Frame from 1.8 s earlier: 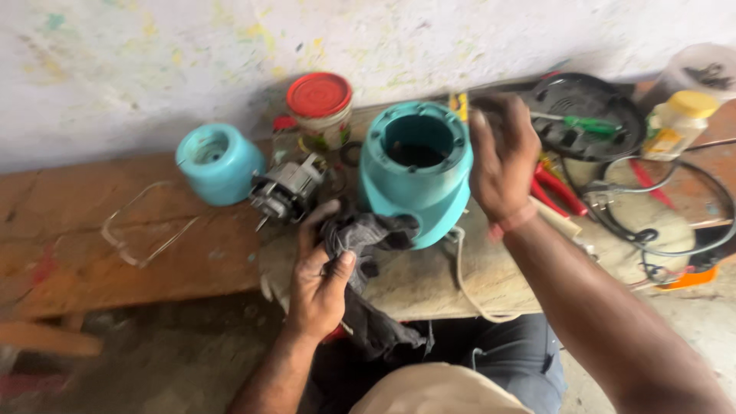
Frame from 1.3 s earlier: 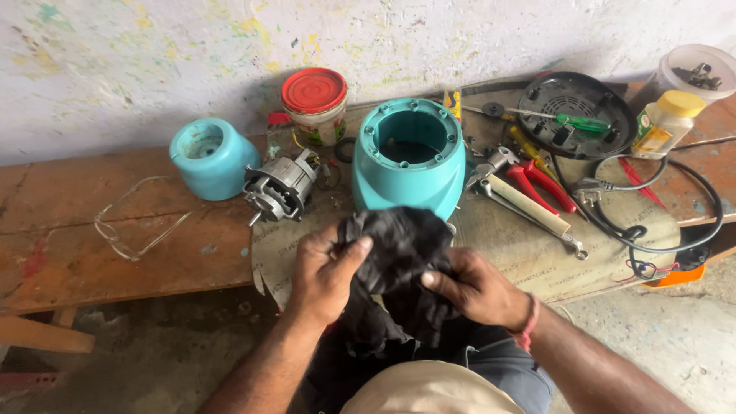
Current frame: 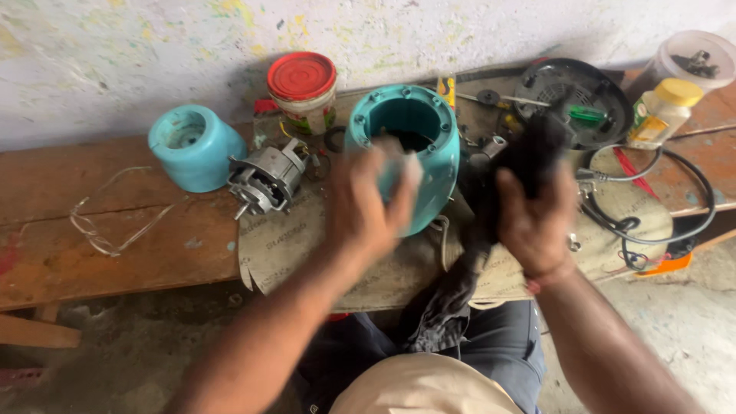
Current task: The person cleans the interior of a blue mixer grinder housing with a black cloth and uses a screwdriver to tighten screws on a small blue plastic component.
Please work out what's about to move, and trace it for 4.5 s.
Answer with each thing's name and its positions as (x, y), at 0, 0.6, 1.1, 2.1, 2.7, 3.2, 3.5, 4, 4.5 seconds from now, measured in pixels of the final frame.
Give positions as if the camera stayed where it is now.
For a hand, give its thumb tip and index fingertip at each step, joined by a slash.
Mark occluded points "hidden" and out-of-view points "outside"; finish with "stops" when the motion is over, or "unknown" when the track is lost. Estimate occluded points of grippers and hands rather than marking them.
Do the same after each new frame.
black cloth: (506, 195) (445, 234) (428, 210) (442, 195) (441, 210) (466, 146) (447, 163) (444, 157) (509, 220)
large teal mixer grinder housing: (405, 149) (408, 163) (413, 143) (404, 157) (406, 162) (398, 164) (395, 165) (391, 166) (400, 161)
left hand: (409, 170)/(394, 162) (390, 118)/(365, 87) (393, 120)/(364, 85) (394, 123)/(367, 87) (398, 119)/(370, 85) (396, 116)/(368, 82) (396, 122)/(370, 82) (390, 115)/(364, 94) (480, 178)/(504, 190)
right hand: (500, 176)/(520, 142) (430, 260)/(422, 234) (366, 230)/(367, 222) (421, 200)/(438, 164) (419, 217)/(426, 186) (444, 147)/(442, 130) (422, 174)/(424, 146) (433, 152)/(433, 135) (534, 223)/(531, 185)

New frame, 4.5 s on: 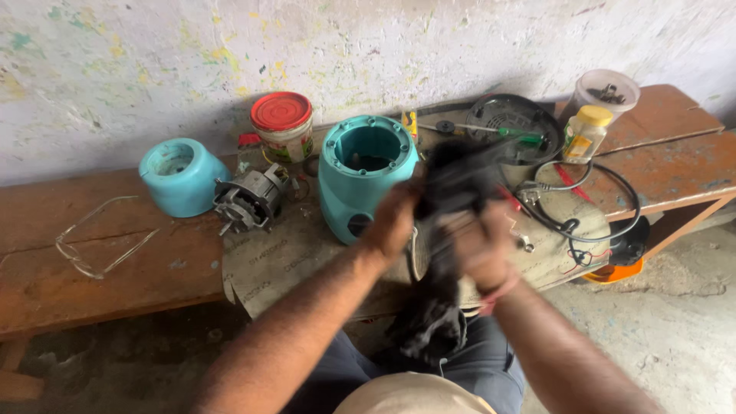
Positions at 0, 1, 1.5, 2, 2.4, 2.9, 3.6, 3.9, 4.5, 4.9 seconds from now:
black cloth: (454, 207) (456, 210) (455, 209) (424, 222) (441, 195) (527, 143) (526, 151) (567, 207) (528, 184) (445, 214)
large teal mixer grinder housing: (368, 178) (368, 178) (368, 178) (367, 177) (394, 152) (505, 98) (512, 108) stops
small light blue plastic cover: (183, 177) (190, 171) (168, 155) (210, 128) (226, 161) (335, 187) (368, 166) (371, 167) (364, 175) (364, 175)
left hand: (429, 176)/(451, 188) (210, 156)/(133, 124) (194, 145)/(105, 112) (236, 161)/(114, 92) (250, 199)/(144, 123) (363, 237)/(328, 147) (377, 214)/(394, 130) (370, 158)/(371, 110) (447, 236)/(434, 210) (427, 203)/(448, 204)
right hand: (468, 202)/(465, 176) (465, 182)/(473, 174) (444, 204)/(453, 191) (389, 207)/(385, 144) (430, 182)/(423, 149) (530, 97)/(542, 77) (535, 111)/(552, 96) (619, 167)/(613, 164) (597, 153)/(582, 124) (442, 247)/(443, 204)

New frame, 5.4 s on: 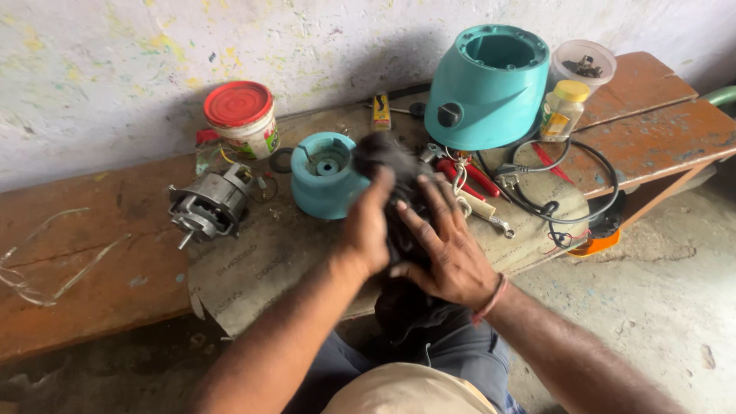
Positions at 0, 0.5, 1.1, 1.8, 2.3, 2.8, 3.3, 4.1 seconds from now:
black cloth: (403, 213) (399, 222) (136, 138) (148, 197) stops
small light blue plastic cover: (327, 175) (327, 175) (327, 175) (327, 175) (331, 176) (336, 162) (336, 154) (345, 147)
yellow-handled screwdriver: hidden hidden hidden (486, 153) (424, 202) (406, 187) (441, 179) (440, 165)
left hand: (377, 168)/(404, 182) (430, 266)/(386, 183) (124, 133)/(106, 91) (281, 160)/(256, 123) (309, 159)/(299, 157) (332, 159)/(320, 126) (340, 152)/(310, 106) (359, 140)/(337, 106)
right hand: (403, 261)/(407, 200) (415, 232)/(408, 198) (497, 196)/(507, 196) (531, 156)/(532, 159) (438, 183)/(442, 182) (394, 191)/(387, 175) (398, 168)/(401, 166) (381, 164)/(386, 161)

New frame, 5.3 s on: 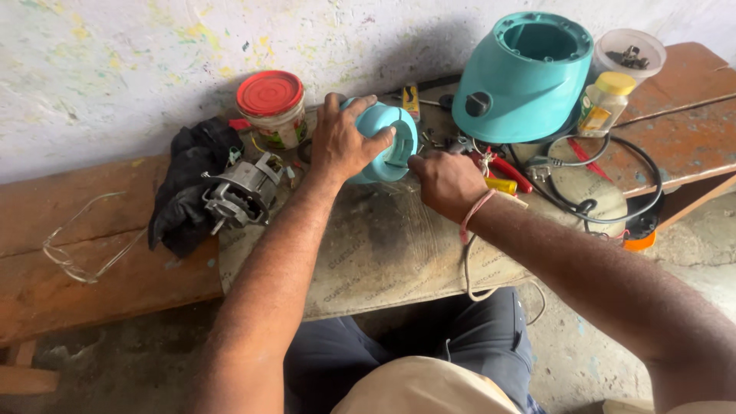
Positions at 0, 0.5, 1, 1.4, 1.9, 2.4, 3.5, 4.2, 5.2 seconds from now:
small light blue plastic cover: (382, 141) (383, 142) (382, 145) (383, 146) (381, 148) (378, 151) (378, 154) (370, 148) (368, 148)
yellow-handled screwdriver: (466, 178) (465, 179) (465, 170) (468, 171) (468, 168) (468, 160) (462, 197) (460, 193) (462, 178)
left hand: (392, 135)/(373, 100) (394, 139)/(375, 101) (392, 141)/(376, 104) (394, 141)/(376, 102) (394, 142)/(374, 103) (395, 144)/(377, 105) (392, 149)/(362, 107) (382, 163)/(337, 120) (380, 159)/(338, 120)
right hand: (426, 167)/(417, 164) (430, 167)/(416, 162) (430, 162)/(428, 164) (424, 163)/(418, 163) (424, 164)/(418, 163) (429, 162)/(423, 161) (424, 184)/(418, 181) (411, 175)/(410, 175) (415, 170)/(406, 168)

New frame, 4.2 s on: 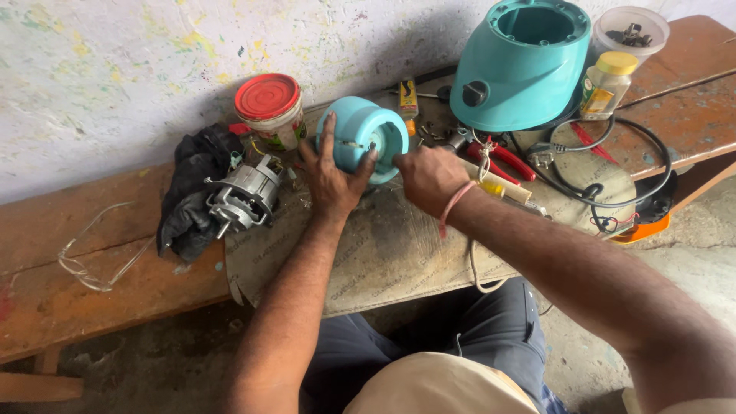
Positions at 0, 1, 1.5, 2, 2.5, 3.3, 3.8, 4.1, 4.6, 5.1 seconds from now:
yellow-handled screwdriver: (458, 178) (458, 163) (456, 155) (466, 153) (472, 156) (465, 171) (458, 184) (459, 176) (446, 178) (457, 164)
left hand: (376, 153)/(327, 113) (373, 150)/(328, 113) (372, 151)/(328, 113) (373, 152)/(330, 112) (381, 158)/(338, 114) (386, 159)/(341, 115) (383, 156)/(338, 112) (375, 157)/(330, 116) (371, 141)/(323, 113) (375, 141)/(353, 78)
right hand: (407, 163)/(406, 164) (410, 158)/(401, 157) (405, 152)/(408, 158) (408, 145)/(404, 142) (411, 156)/(416, 149) (419, 158)/(422, 164) (422, 170)/(417, 163) (420, 161)/(412, 156) (407, 177)/(395, 169) (407, 168)/(400, 157)

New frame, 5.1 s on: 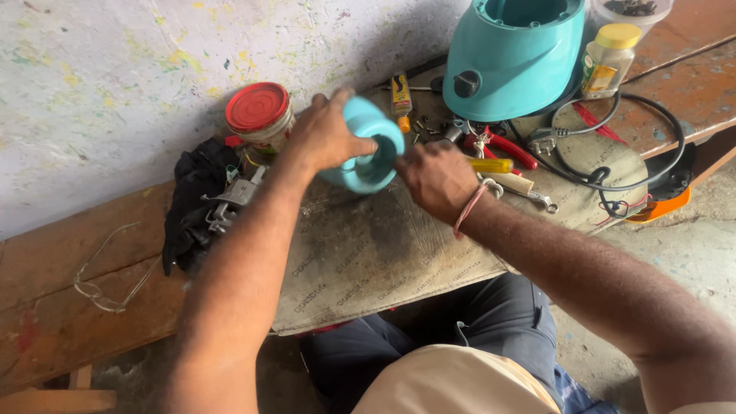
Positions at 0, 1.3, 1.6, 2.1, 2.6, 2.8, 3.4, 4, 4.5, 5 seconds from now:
yellow-handled screwdriver: (458, 164) (466, 152) (463, 157) (464, 154) (480, 163) (478, 173) (468, 204) (467, 206) (481, 184) (476, 183)
left hand: (373, 148)/(346, 87) (374, 164)/(318, 147) (376, 163)/(320, 145) (388, 169)/(327, 144) (392, 173)/(330, 143) (388, 174)/(332, 144) (394, 176)/(334, 142) (392, 174)/(331, 141) (394, 172)/(334, 141) (397, 171)/(337, 136)
right hand: (408, 172)/(400, 162) (413, 156)/(411, 158) (410, 163)/(413, 167) (411, 170)/(421, 165) (427, 170)/(424, 166) (435, 177)/(425, 171) (430, 191)/(420, 181) (430, 190)/(419, 181) (432, 174)/(420, 167) (434, 175)/(422, 171)

